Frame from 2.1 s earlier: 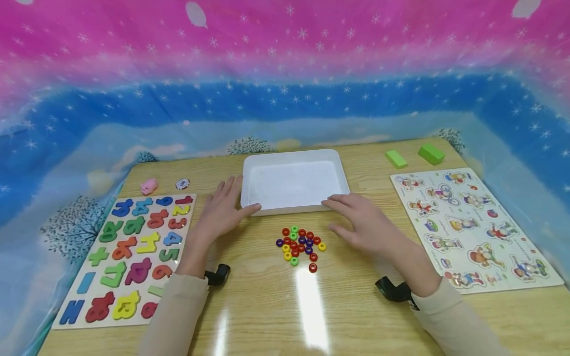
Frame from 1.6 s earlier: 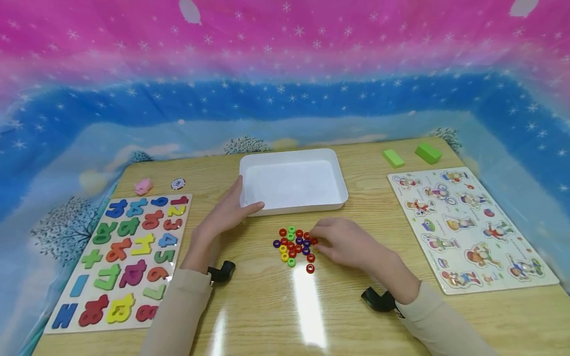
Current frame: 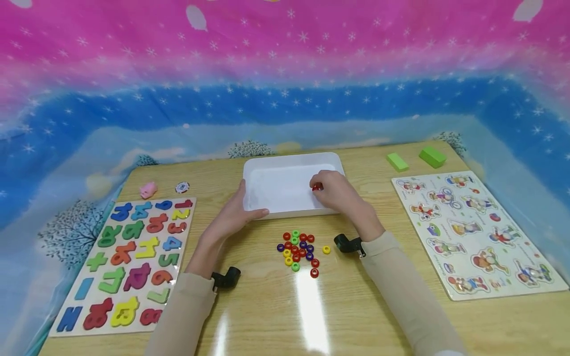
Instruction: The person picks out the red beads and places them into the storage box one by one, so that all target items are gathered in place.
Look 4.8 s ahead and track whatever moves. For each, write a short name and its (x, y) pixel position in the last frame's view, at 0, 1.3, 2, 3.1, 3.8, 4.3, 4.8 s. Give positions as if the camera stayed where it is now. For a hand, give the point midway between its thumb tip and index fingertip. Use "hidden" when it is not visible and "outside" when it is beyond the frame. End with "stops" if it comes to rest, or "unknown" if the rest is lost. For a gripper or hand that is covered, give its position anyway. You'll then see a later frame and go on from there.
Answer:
red bead: (310, 238) (310, 238) (310, 238) (307, 183) (308, 187) stops
right hand: (314, 190) (309, 229) (309, 241) (307, 185) (308, 188) (303, 205) (301, 237)

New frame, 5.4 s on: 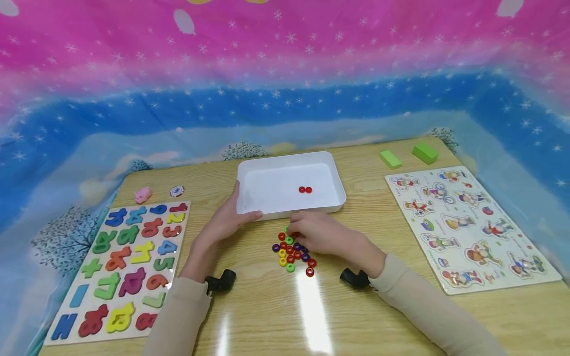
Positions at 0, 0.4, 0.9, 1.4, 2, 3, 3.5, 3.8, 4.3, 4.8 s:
red bead: (295, 235) (294, 226) (303, 188) (314, 185) stops
red bead: (281, 236) (281, 236) (281, 236) (281, 236) (281, 236) (281, 236) (280, 236) (279, 233) (295, 199) (304, 194)
right hand: (293, 239) (293, 230) (302, 191) (315, 185) (316, 186) (282, 235) (279, 239) (279, 236) (294, 204) (303, 197)

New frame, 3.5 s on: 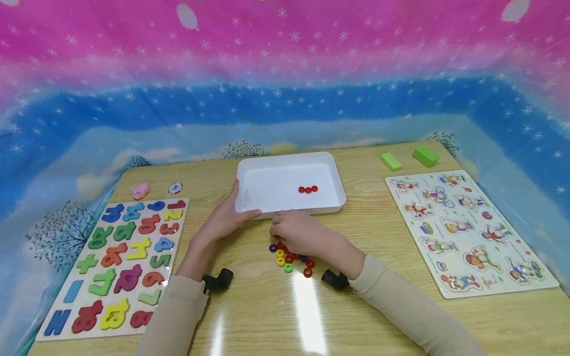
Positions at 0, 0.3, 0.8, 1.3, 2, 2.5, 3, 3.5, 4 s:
red bead: (279, 236) (278, 233) (294, 199) (303, 194) stops
right hand: (277, 239) (278, 236) (294, 204) (303, 197) (303, 197) (286, 224) (279, 245) (279, 248) (281, 241)

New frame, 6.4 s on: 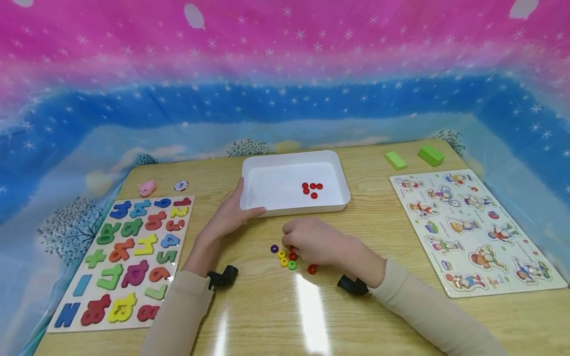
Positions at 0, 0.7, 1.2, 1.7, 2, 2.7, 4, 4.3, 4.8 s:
red bead: (292, 247) (292, 240) (291, 190) stops
red bead: (292, 256) (292, 256) (292, 256) (292, 256) (292, 256) (292, 257) (297, 198) stops
right hand: (295, 248) (294, 243) (291, 194) (292, 195) (291, 219) (291, 258) (298, 199) (297, 213) (308, 254)

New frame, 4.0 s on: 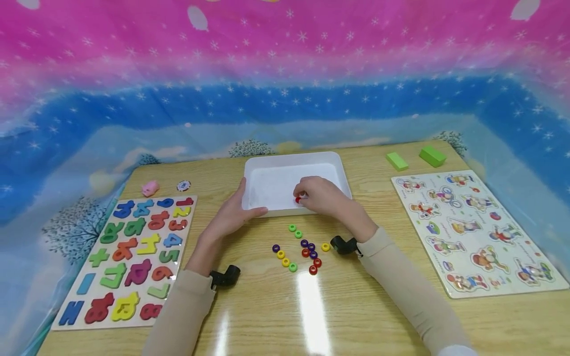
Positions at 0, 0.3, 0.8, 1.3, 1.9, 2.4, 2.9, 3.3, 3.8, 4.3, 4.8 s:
red bead: (305, 252) (305, 252) (304, 251) (298, 229) (307, 196) stops
red bead: (317, 262) (317, 262) (317, 262) (317, 262) (317, 262) (317, 262) (317, 262) (317, 264) (317, 262) (317, 257) (324, 191)
right hand: (300, 199) (299, 213) (310, 254) (300, 234) (309, 199) (304, 207) (313, 258) (316, 269) (319, 266) (317, 260) (322, 197)

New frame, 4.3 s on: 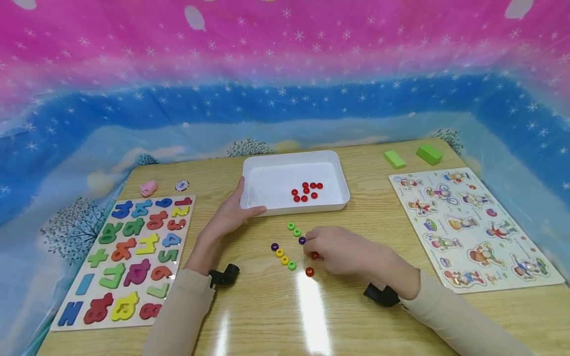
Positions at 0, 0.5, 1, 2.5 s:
red bead: (315, 255) (322, 190) (320, 191) hidden
red bead: (310, 272) (310, 272) (310, 272) (319, 197)
right hand: (316, 258) (320, 195) (317, 195) (316, 201)

